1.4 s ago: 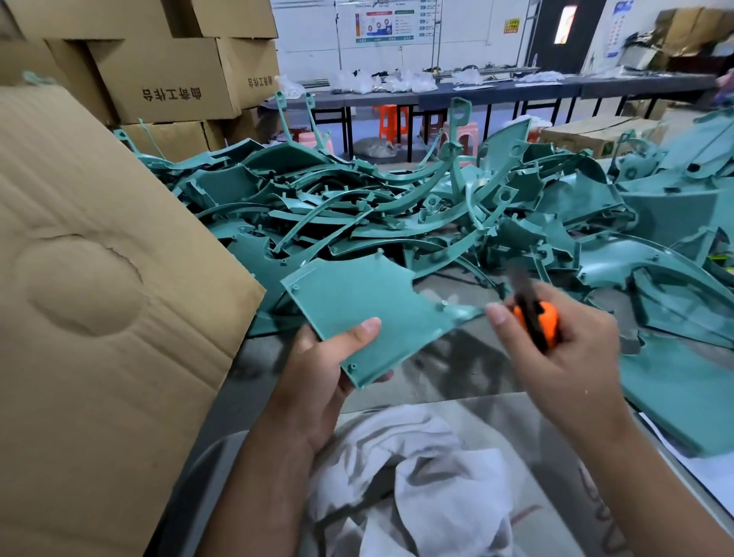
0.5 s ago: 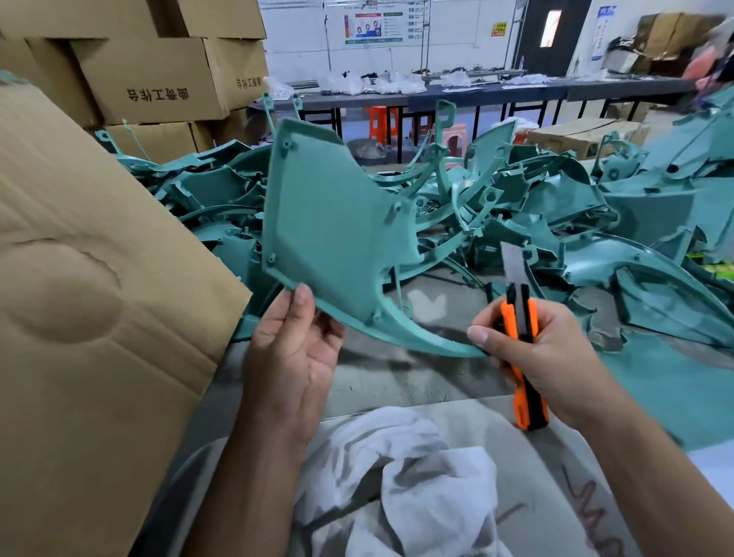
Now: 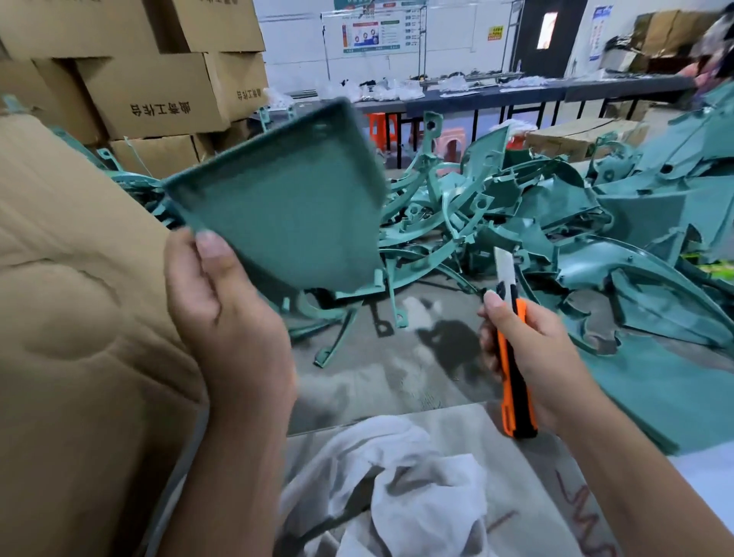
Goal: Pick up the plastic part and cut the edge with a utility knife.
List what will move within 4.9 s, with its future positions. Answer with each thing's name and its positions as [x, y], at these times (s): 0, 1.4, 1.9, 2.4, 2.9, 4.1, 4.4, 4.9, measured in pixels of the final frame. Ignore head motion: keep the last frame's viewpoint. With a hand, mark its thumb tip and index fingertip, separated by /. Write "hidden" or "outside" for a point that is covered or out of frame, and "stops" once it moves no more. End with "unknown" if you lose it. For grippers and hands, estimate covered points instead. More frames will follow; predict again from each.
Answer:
teal plastic part: [292, 207] [397, 319] [390, 323] [398, 329] [409, 327] [392, 326] [396, 368] [391, 354]
orange utility knife: [513, 350] [465, 359] [448, 355] [500, 362] [456, 311] [486, 313] [465, 306] [458, 316]
left hand: [200, 232]/[231, 253] [379, 329]/[373, 322] [371, 327]/[368, 328] [379, 333]/[372, 322] [389, 338]/[387, 333] [365, 319]/[358, 309] [363, 319]/[361, 314] [347, 307]/[352, 306]
right hand: [484, 294]/[479, 320] [440, 321]/[449, 354] [434, 326]/[437, 298] [483, 346]/[477, 338] [458, 308]/[448, 283] [492, 317]/[484, 299] [470, 320]/[459, 291] [462, 324]/[447, 307]

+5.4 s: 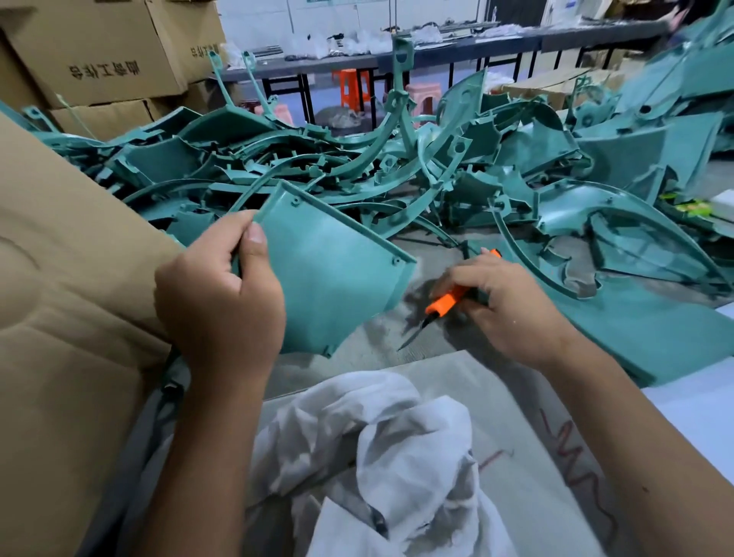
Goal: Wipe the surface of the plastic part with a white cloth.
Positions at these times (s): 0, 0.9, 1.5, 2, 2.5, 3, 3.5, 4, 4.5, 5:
teal plastic part: [321, 270] [302, 225] [361, 261] [404, 288] [475, 269] [398, 330] [426, 266] [400, 227] [412, 233] [386, 288]
orange utility knife: [450, 299] [429, 304] stops
white cloth: [378, 465] [372, 469] [420, 357] [461, 258] [566, 223] [457, 266] [485, 252] [454, 261] [470, 266] [443, 260]
left hand: [250, 229]/[260, 226] [270, 248]/[252, 241] unknown
right hand: [467, 311]/[434, 306] [380, 415]/[357, 420] unknown

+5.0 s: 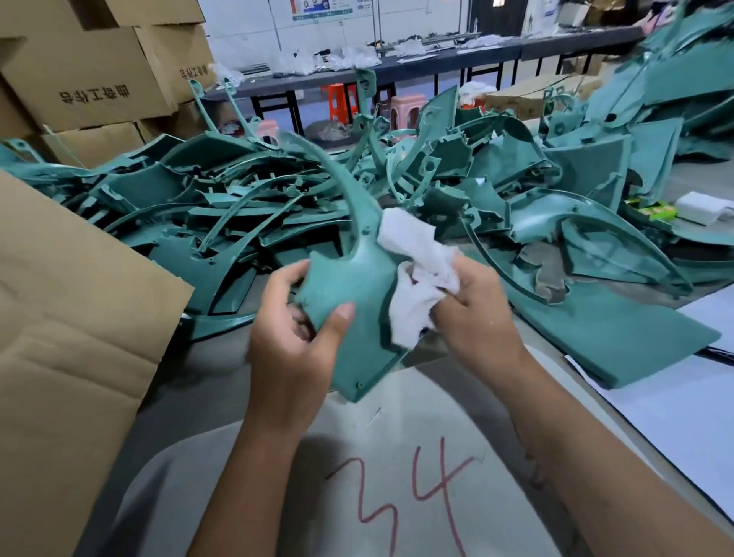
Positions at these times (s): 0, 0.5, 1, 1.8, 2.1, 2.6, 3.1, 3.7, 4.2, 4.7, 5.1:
teal plastic part: [356, 304] [356, 288] [392, 327] [340, 283] [285, 278] [347, 300] [384, 298] [382, 296] [274, 261] [299, 285] [317, 273]
white cloth: [415, 273] [426, 272] [478, 238] [442, 263] [453, 243] [396, 303] [470, 252] [460, 266] [477, 264] [508, 243] [400, 288]
left hand: [349, 305]/[324, 273] [365, 343]/[361, 331] [360, 369]/[367, 348] [299, 305]/[321, 307] [257, 313]/[282, 318] [313, 335]/[329, 340] [289, 288]/[343, 280] [364, 316]/[371, 294] [259, 288]/[240, 267] [276, 299]/[263, 273] [306, 301]/[299, 275]
right hand: [428, 294]/[418, 290] [433, 288]/[418, 287] [479, 223]/[456, 232] [440, 239]/[427, 289] [450, 234]/[427, 249] [377, 325]/[376, 302] [447, 259]/[447, 253] [443, 257]/[441, 264] [480, 252]/[471, 258] [481, 260]/[478, 238] [386, 293]/[386, 309]

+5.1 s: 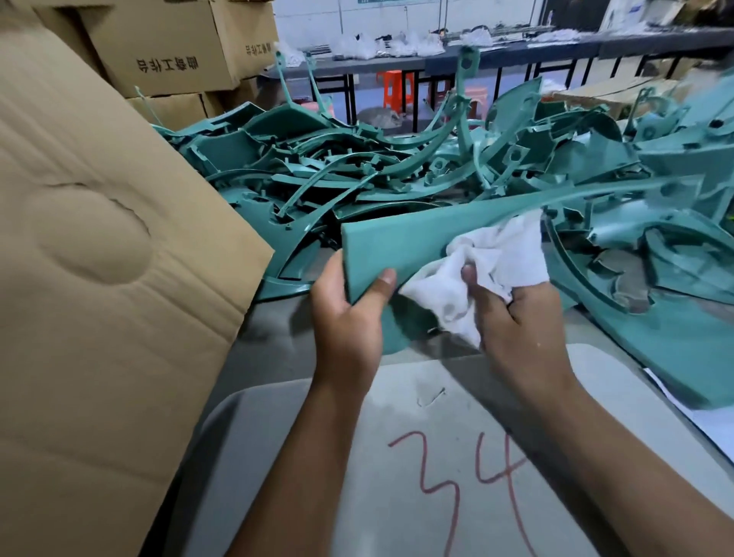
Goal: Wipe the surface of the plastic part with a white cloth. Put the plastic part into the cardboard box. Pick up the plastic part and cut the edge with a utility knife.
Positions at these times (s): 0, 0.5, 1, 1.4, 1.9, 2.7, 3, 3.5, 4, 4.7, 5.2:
teal plastic part: [401, 247] [383, 239] [369, 225] [380, 284] [386, 247] [310, 142] outside hidden hidden hidden hidden
white cloth: [479, 273] [467, 267] [421, 288] [469, 270] [446, 352] [437, 403] stops
left hand: [389, 273]/[383, 247] [365, 270]/[366, 252] [340, 260]/[382, 258] [337, 251]/[334, 295] [296, 217]/[324, 281] [188, 34]/[204, 157] outside unknown
right hand: [467, 276]/[464, 292] [456, 267]/[456, 259] [412, 321]/[409, 321] [462, 285]/[466, 318] [472, 372]/[434, 332] [403, 189]/[373, 199] [241, 63]/[216, 66] outside [153, 112]/[131, 120] [387, 165]/[369, 140] [386, 144]/[366, 128]

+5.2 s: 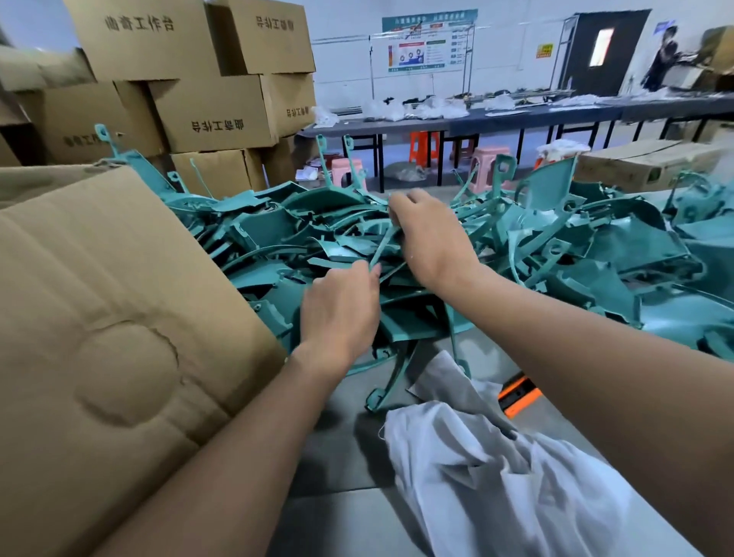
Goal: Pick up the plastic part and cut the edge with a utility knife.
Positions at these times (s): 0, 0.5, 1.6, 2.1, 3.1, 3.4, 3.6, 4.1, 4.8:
orange utility knife: [518, 395] [518, 395] [487, 480] [522, 385] [477, 425] [568, 366] [541, 391] [534, 395] [524, 380]
teal plastic part: [381, 250] [410, 286] [367, 359] [392, 365] [407, 365] [412, 370] [416, 369] [433, 361] [442, 366]
left hand: [374, 259]/[359, 290] [341, 282]/[410, 331] [356, 376]/[360, 354] [372, 367]/[363, 350] [387, 371]/[387, 358] [394, 373]/[397, 354] [396, 371]/[398, 351] [417, 387]/[442, 398] [430, 400]/[448, 405]
right hand: [422, 236]/[403, 222] [500, 279]/[522, 281] [477, 499]/[452, 490] [511, 385]/[511, 405] [465, 425]/[476, 432] [552, 362]/[555, 391] [528, 387]/[529, 418] [523, 388]/[520, 419] [518, 374]/[518, 390]

